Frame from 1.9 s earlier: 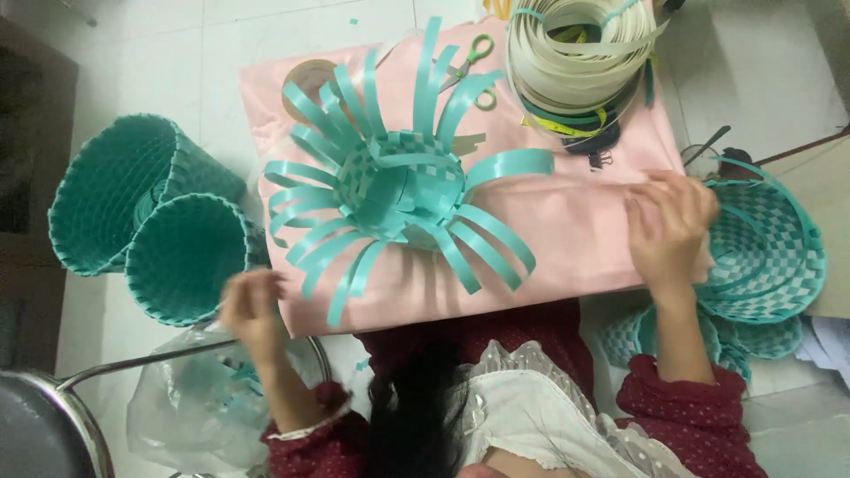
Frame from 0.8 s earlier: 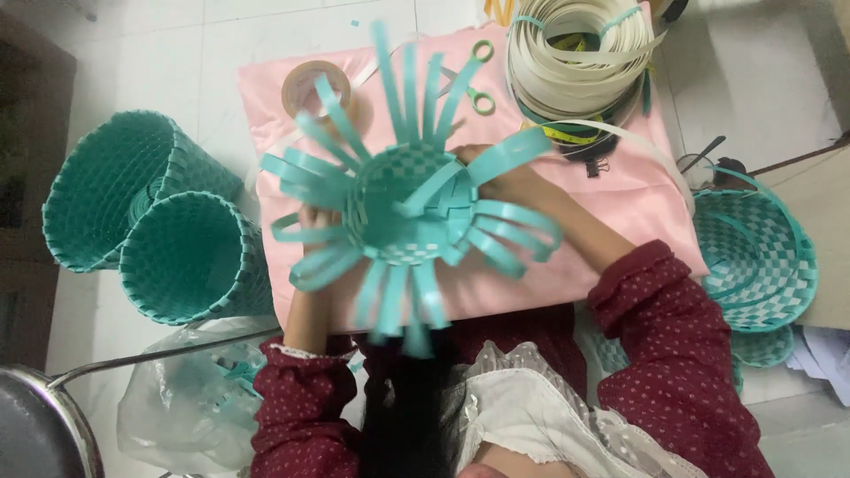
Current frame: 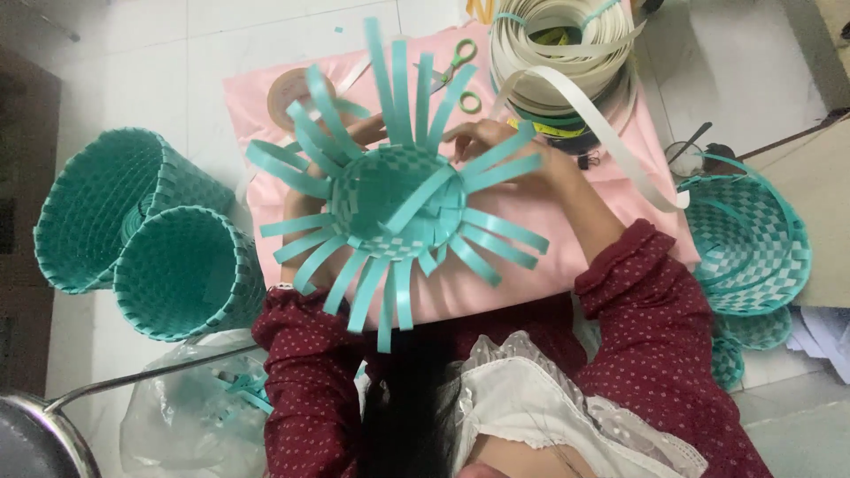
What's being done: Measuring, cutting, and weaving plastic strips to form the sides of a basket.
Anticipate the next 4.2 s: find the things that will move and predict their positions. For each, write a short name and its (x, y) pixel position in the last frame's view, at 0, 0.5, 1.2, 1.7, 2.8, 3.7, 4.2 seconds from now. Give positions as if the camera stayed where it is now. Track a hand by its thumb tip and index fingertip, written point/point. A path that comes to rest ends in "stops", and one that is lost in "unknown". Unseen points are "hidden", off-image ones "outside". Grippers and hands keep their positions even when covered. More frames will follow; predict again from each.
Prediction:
unfinished teal woven basket: (397, 202) (409, 190) (451, 221) (442, 218) (426, 184) (420, 178) (423, 187)
long white plastic strip: (591, 117) (658, 108) (642, 228) (612, 141) (605, 152) stops
left hand: (340, 264)/(339, 245) (326, 262)/(330, 240) (415, 201)/(422, 168) (412, 186)/(418, 144) (395, 182)/(365, 122) (380, 143)/(367, 107) (378, 146)/(374, 120)
right hand: (465, 174)/(444, 141) (485, 153)/(506, 150) (460, 132)/(466, 130) (486, 102)/(480, 103) (470, 123)/(471, 114) stops

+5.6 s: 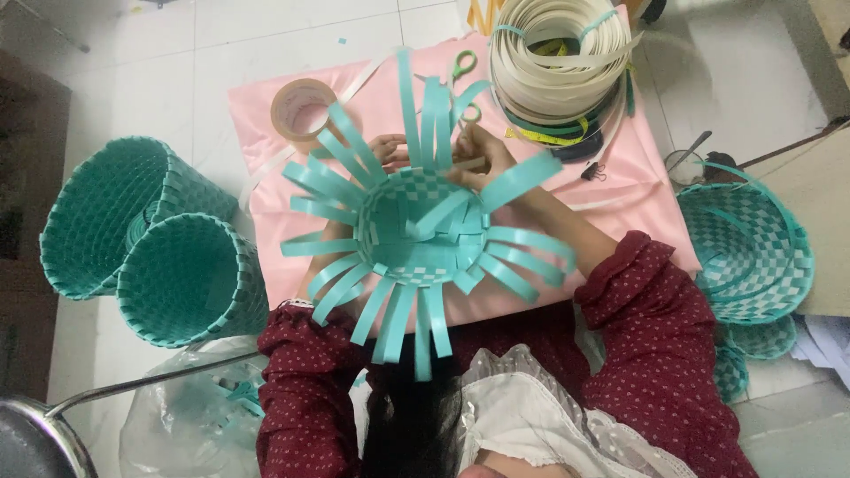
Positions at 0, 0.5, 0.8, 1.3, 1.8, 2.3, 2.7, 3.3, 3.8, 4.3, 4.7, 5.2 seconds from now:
unfinished teal woven basket: (420, 226) (425, 186) (430, 183) (432, 185) (426, 201) (434, 204) (434, 200) (426, 199) stops
long white plastic strip: (584, 199) (636, 33) (513, 90) (662, 106) (456, 107) (406, 130) (403, 129) (397, 126) (398, 140) (415, 123) stops
left hand: (393, 143)/(404, 139) (360, 142)/(355, 128) (357, 143)/(376, 127) (353, 134)/(363, 139) (375, 128)/(367, 156) (385, 131)/(379, 132) (251, 120)/(266, 104) (383, 139)/(365, 132) (390, 163)/(377, 123) (380, 169)/(388, 131) (386, 167)/(389, 133) (383, 141)/(370, 102)
right hand: (445, 174)/(471, 157) (475, 112)/(503, 110) (474, 121)/(504, 115) (534, 89)/(513, 99) (444, 117)/(428, 95) (435, 137)/(413, 121) (439, 139)/(421, 121) (441, 138)/(420, 126) (436, 146)/(419, 131) (446, 134)/(437, 124) stops

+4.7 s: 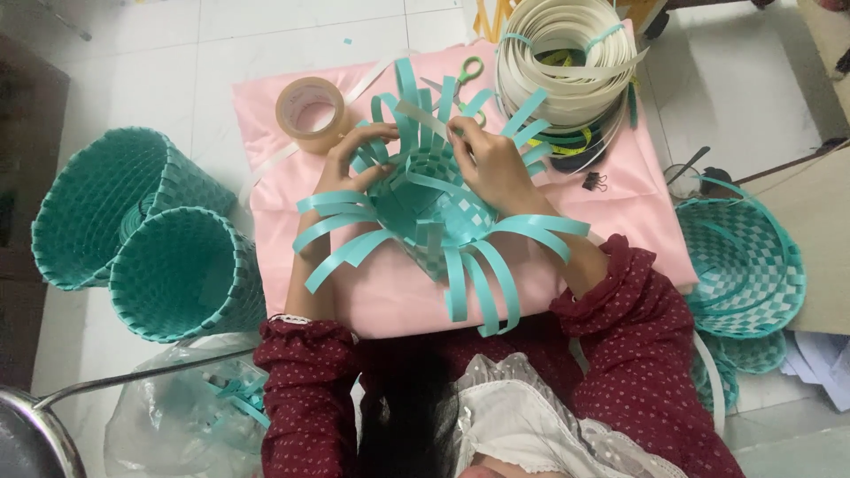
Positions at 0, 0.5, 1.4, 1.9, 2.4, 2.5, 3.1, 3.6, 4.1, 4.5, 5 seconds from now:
long white plastic strip: (428, 119) (424, 122) (612, 201) (630, 223) (646, 239) (655, 245) (646, 230) (648, 228) (632, 202) (623, 221) (620, 210)
left hand: (394, 169)/(399, 135) (392, 143)/(380, 104) (386, 152)/(388, 115) (393, 152)/(394, 114) (396, 153)/(393, 112) (394, 155)/(392, 115) (402, 141)/(381, 108) (393, 133)/(410, 121) (411, 144)/(414, 126) (407, 153)/(403, 124) (407, 151)/(409, 132)
right hand: (457, 137)/(449, 125) (454, 135)/(446, 126) (433, 168)/(426, 160) (432, 159)/(434, 144) (428, 131)/(444, 138) (430, 128)/(449, 133) (437, 150)/(432, 132) (428, 146)/(441, 144) (434, 156)/(423, 135) (453, 125)/(446, 114) (454, 130)/(454, 129)

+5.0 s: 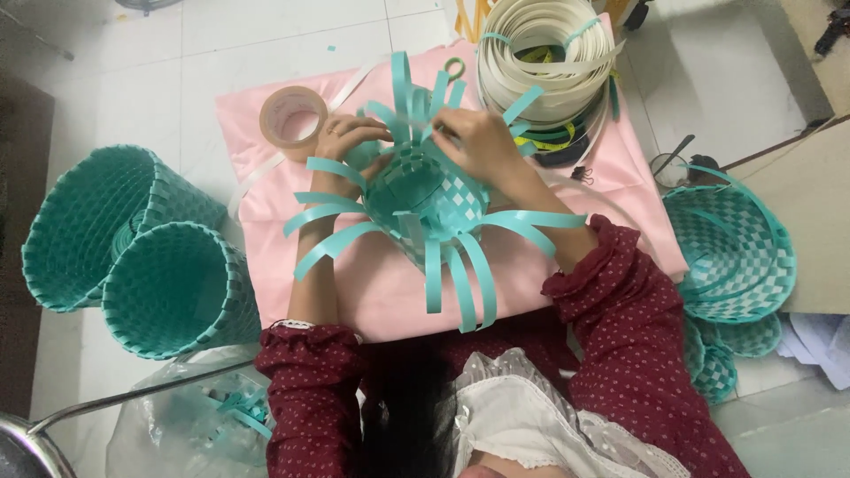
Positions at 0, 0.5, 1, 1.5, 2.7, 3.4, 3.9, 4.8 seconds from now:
long white plastic strip: (604, 202) (613, 182) (608, 190) (609, 191) (604, 183) (583, 156) (602, 177) (578, 179)
left hand: (390, 154)/(390, 136) (395, 158)/(389, 138) (395, 154)/(381, 142) (381, 171)/(390, 155) (378, 166)/(385, 150) (392, 161)/(380, 129) (396, 159)/(366, 147) (395, 157)/(389, 159)
right hand: (435, 131)/(435, 130) (432, 144)/(433, 138) (430, 143)/(431, 135) (433, 142)/(432, 129) (440, 146)/(447, 137) (429, 143)/(424, 134) (424, 143)/(402, 135) (448, 211)/(444, 194)

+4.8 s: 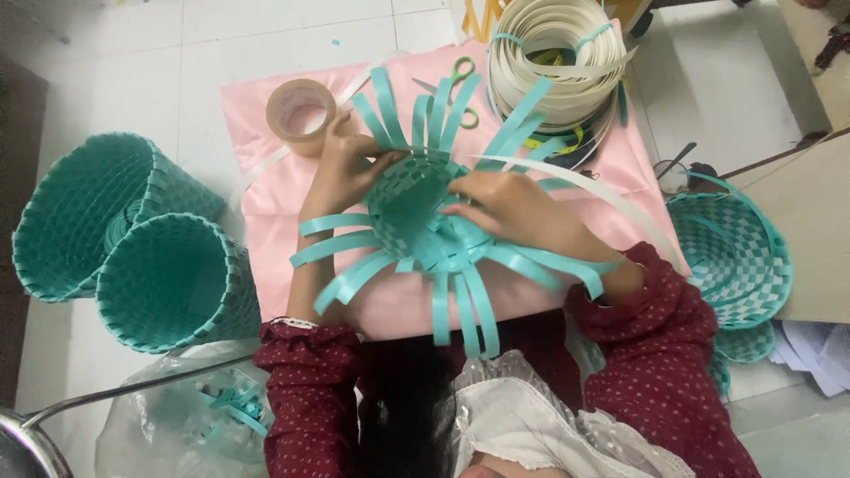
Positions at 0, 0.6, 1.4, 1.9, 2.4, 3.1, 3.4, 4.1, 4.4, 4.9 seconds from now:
unfinished teal woven basket: (425, 210) (433, 205) (436, 209) (441, 207) stops
long white plastic strip: (584, 183) (602, 167) (531, 137) (594, 174) (611, 179) (597, 164) (595, 176) (588, 189) (581, 189) (581, 186)
right hand: (455, 210)/(451, 193) (451, 145)/(450, 129) (439, 153)/(430, 144) (432, 137)/(418, 142) (436, 150)/(427, 149) (421, 160)/(424, 149) (421, 160)/(417, 147) (429, 165)/(424, 149) (421, 159)/(412, 141) (414, 159)/(424, 148)

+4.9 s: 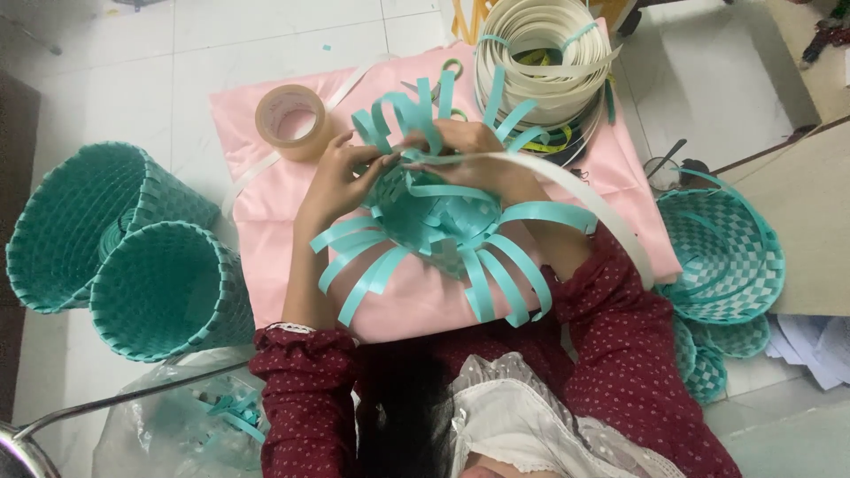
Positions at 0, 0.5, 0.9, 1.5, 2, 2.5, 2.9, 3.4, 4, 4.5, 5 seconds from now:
long white plastic strip: (571, 183) (569, 189) (573, 69) (599, 59) (600, 57) (608, 63) (624, 84) (630, 85) (621, 71) (621, 70) (583, 46)
left hand: (390, 158)/(387, 172) (384, 153)/(378, 171) (389, 158)/(385, 169) (400, 169)/(390, 157) (410, 154)/(391, 161) (408, 146)/(397, 160) (398, 144)/(388, 159) (398, 149)/(392, 159) (397, 153)/(394, 153) (397, 160)/(398, 145) (400, 157)/(401, 145)
right hand: (404, 160)/(414, 149) (422, 168)/(435, 169) (420, 152)/(436, 150) (420, 147)/(432, 146) (423, 145)/(434, 147) (424, 150)/(428, 147) (432, 142)/(426, 130) (428, 150)/(433, 138) (419, 156)/(420, 139) (417, 144)/(442, 148) (417, 152)/(426, 129)

